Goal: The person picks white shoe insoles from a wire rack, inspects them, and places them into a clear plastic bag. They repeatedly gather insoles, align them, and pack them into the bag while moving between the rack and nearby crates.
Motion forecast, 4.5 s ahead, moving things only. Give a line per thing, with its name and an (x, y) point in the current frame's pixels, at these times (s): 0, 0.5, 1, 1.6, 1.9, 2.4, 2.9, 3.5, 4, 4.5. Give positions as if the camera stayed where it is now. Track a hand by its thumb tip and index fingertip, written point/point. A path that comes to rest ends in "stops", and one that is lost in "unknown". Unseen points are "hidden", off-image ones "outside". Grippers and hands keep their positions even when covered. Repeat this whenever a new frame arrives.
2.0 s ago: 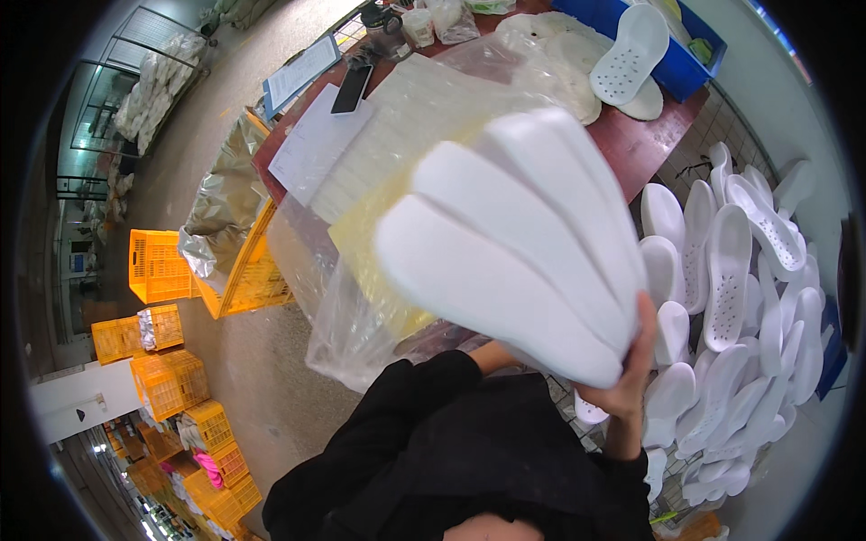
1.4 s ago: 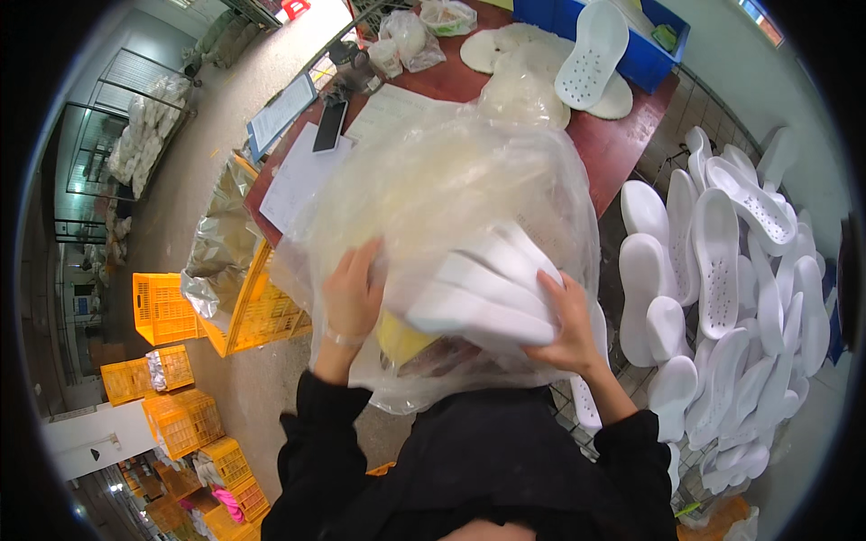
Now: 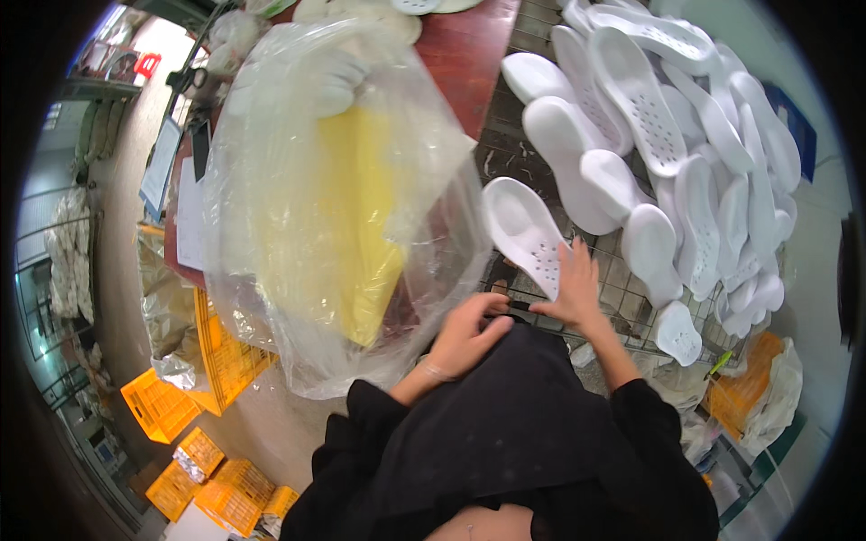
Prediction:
clear plastic bag: (338, 203) (338, 203) (338, 203) (338, 203) (338, 203) (338, 203) (338, 203) (338, 203) (295, 193) (256, 179)
stack of white insoles: (525, 237) (514, 249) (438, 232) (454, 271) (434, 257) (371, 299) (374, 267) (390, 221) (378, 220) (318, 171)
white insole: hidden (556, 116) (556, 116) (556, 116) (556, 116) (472, 196) (396, 242) (425, 189) hidden hidden
left hand: (493, 315)/(485, 300) (495, 259)/(502, 246) (429, 242)/(423, 227) (402, 269)/(426, 249) (394, 260)/(423, 256) (317, 313)/(330, 287) (355, 292)/(333, 277) (381, 254)/(364, 240) (236, 213)/(210, 187) (201, 252)/(198, 233)
right hand: (539, 282)/(556, 229) (614, 275)/(660, 232) (656, 199)/(673, 179) (522, 204)/(556, 159) (533, 227)/(528, 159) (560, 234)/(498, 219) (446, 281)/(442, 258) (350, 239)/(333, 155) (347, 236)/(327, 158) (268, 173)/(263, 138)

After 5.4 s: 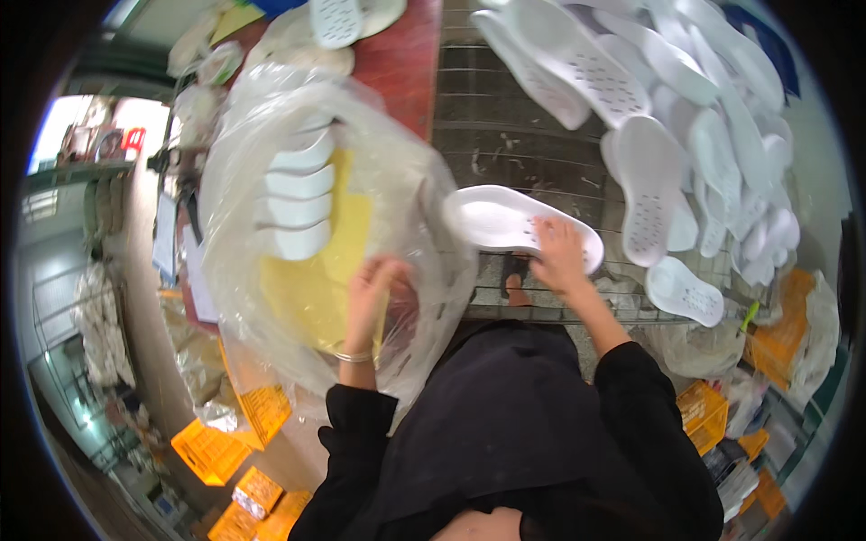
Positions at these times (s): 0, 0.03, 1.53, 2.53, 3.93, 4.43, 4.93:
clear plastic bag: (332, 237) (322, 241) (322, 241) (322, 241) (304, 268) (325, 241) (321, 232)
stack of white insoles: (521, 227) (527, 224) (536, 253) (365, 302) (313, 324) (267, 278) (305, 228)
left hand: (370, 261)/(370, 256) (406, 267)/(414, 262) (483, 232)/(502, 230) (345, 303)/(336, 299) (285, 411)/(260, 388) (352, 387)/(333, 366) (460, 181)/(483, 171)
right hand: (516, 273)/(516, 235) (518, 273)/(522, 238) (653, 261)/(657, 236) (414, 274)/(419, 272) (402, 325)/(361, 273) (338, 289)/(311, 264) (527, 157)/(529, 137)

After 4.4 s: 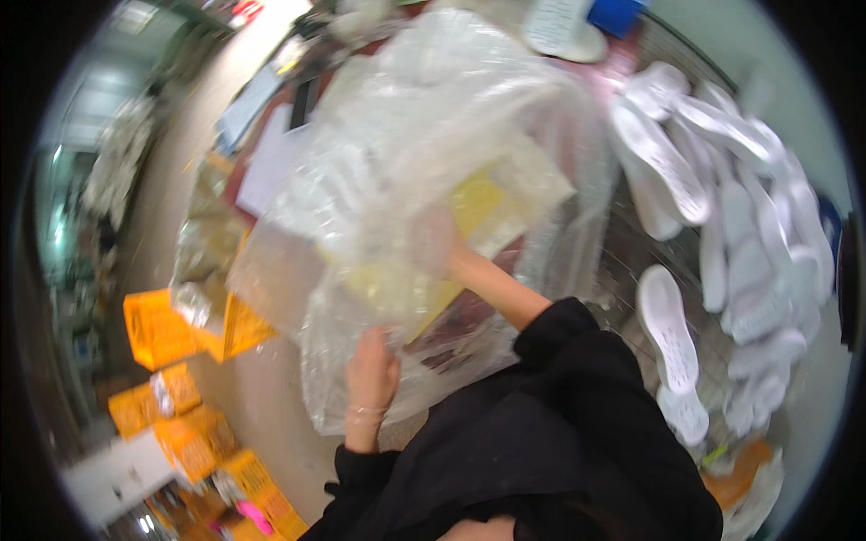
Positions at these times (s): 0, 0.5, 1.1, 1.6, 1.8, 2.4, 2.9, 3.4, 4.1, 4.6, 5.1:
clear plastic bag: (426, 203) (432, 193) (432, 193) (432, 193) (432, 193) (432, 193) (430, 222) (397, 216) (414, 201) (459, 195) (445, 173)
stack of white insoles: (379, 203) (457, 182) (457, 182) (457, 182) (457, 182) (457, 182) hidden hidden hidden hidden hidden
stack of white insoles: hidden (581, 239) (543, 291) (573, 304) (619, 294) (629, 315) (643, 315) (384, 346) (403, 207) (432, 182) (432, 182)
left hand: (388, 354)/(383, 324) (592, 228)/(602, 229) (549, 278)/(575, 295) (561, 283)/(565, 295) (619, 302)/(607, 277) (619, 304)/(610, 293) (517, 308)/(500, 267) (353, 345)/(339, 317) (288, 216)/(295, 200) (396, 265)/(400, 237) (664, 250)/(654, 257)
right hand: (422, 255)/(411, 216) (644, 240)/(650, 226) (650, 349)/(684, 310) (662, 418)/(688, 379) (668, 364)/(677, 332) (666, 311)/(666, 298) (657, 295)/(686, 250) (321, 347)/(320, 291) (374, 312)/(355, 258) (531, 370)/(529, 362) (690, 289)/(711, 260)

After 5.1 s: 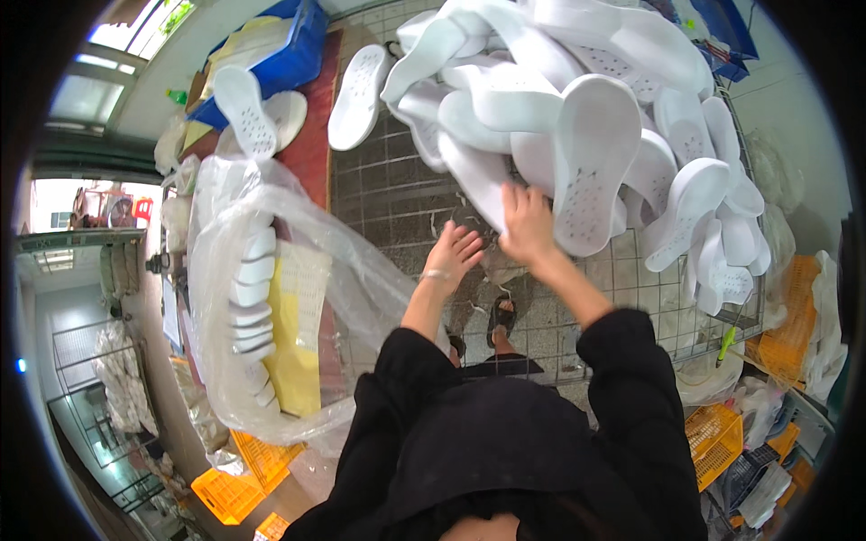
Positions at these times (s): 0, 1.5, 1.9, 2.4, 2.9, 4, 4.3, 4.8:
stack of white insoles: (480, 176) hidden hidden hidden hidden (309, 346) stops
right hand: (511, 234)/(509, 187) (486, 177)/(487, 158) (519, 176)/(503, 137) (383, 179)/(385, 140) (457, 112)/(457, 111) (319, 314)/(323, 299) (318, 303)/(326, 296) (341, 298)/(345, 268)

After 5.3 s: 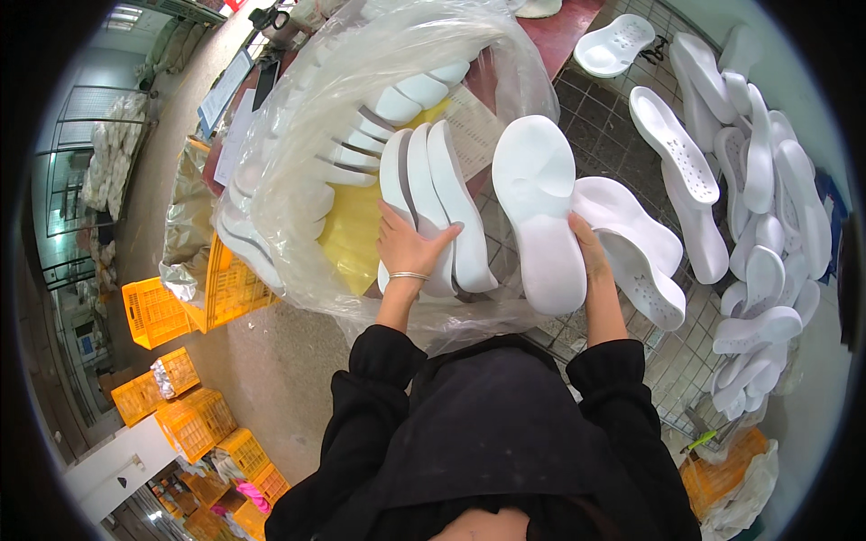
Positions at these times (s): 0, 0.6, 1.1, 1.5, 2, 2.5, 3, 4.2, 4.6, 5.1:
clear plastic bag: (372, 156) (372, 156) (372, 156) (377, 187) (399, 212) (389, 171) (389, 171) (389, 171) (389, 171) (392, 159)
stack of white insoles: (430, 210) (395, 204) (436, 201) (386, 288) (389, 298) (420, 301) (420, 301) (420, 301) (420, 301) hidden
stack of white insoles: hidden hidden hidden hidden hidden (603, 273) (568, 261) (617, 259) (548, 272) (403, 240)
left hand: (456, 229)/(379, 202) (358, 244)/(370, 229) (394, 308)/(340, 303) (372, 342)/(360, 333) (447, 399)/(439, 389) (581, 311)/(580, 294) (548, 230)/(569, 227) (601, 256)/(576, 218) (475, 256)/(488, 251) (341, 216)/(317, 188)
right hand: (567, 215)/(546, 211) (501, 225)/(481, 195) (485, 272)/(513, 200) (447, 345)/(452, 273) (405, 328)/(405, 288) (624, 278)/(633, 253) (636, 242)/(640, 211) (646, 287)/(653, 259) (593, 262)/(592, 227) (431, 248)/(425, 194)

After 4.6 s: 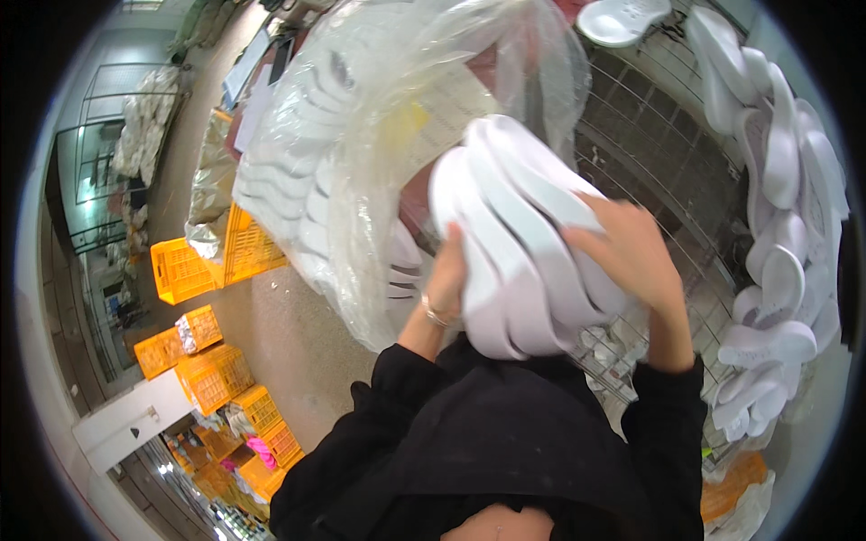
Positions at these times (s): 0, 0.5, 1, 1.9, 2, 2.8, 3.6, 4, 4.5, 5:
clear plastic bag: (386, 149) (395, 127) (387, 117) (440, 98) stops
stack of white insoles: (521, 241) (388, 203) (406, 163) stops
stack of white insoles: (622, 19) (622, 19) (622, 19) (639, 19) (650, 29) (692, 229) (634, 259) (592, 224) (553, 245) (533, 222)
white insole: hidden hidden hidden hidden hidden (827, 206) (827, 206) (816, 177) stops
left hand: (451, 220)/(474, 218) (339, 180)/(319, 154) (316, 137)/(319, 119) (639, 107)/(637, 91) (631, 98)/(623, 77) (664, 211)/(665, 213) (615, 213)/(618, 213) (563, 218)/(573, 226) (535, 241)/(547, 247) (523, 235)/(542, 236)
right hand: (567, 232)/(574, 196) (418, 212)/(411, 159) (510, 134)/(542, 93) (642, 42)/(648, 57) (655, 54)/(659, 70) (758, 317)/(780, 336) (750, 281)/(765, 267) (834, 257)/(833, 245) (762, 343)/(784, 350) (715, 389)/(750, 364)

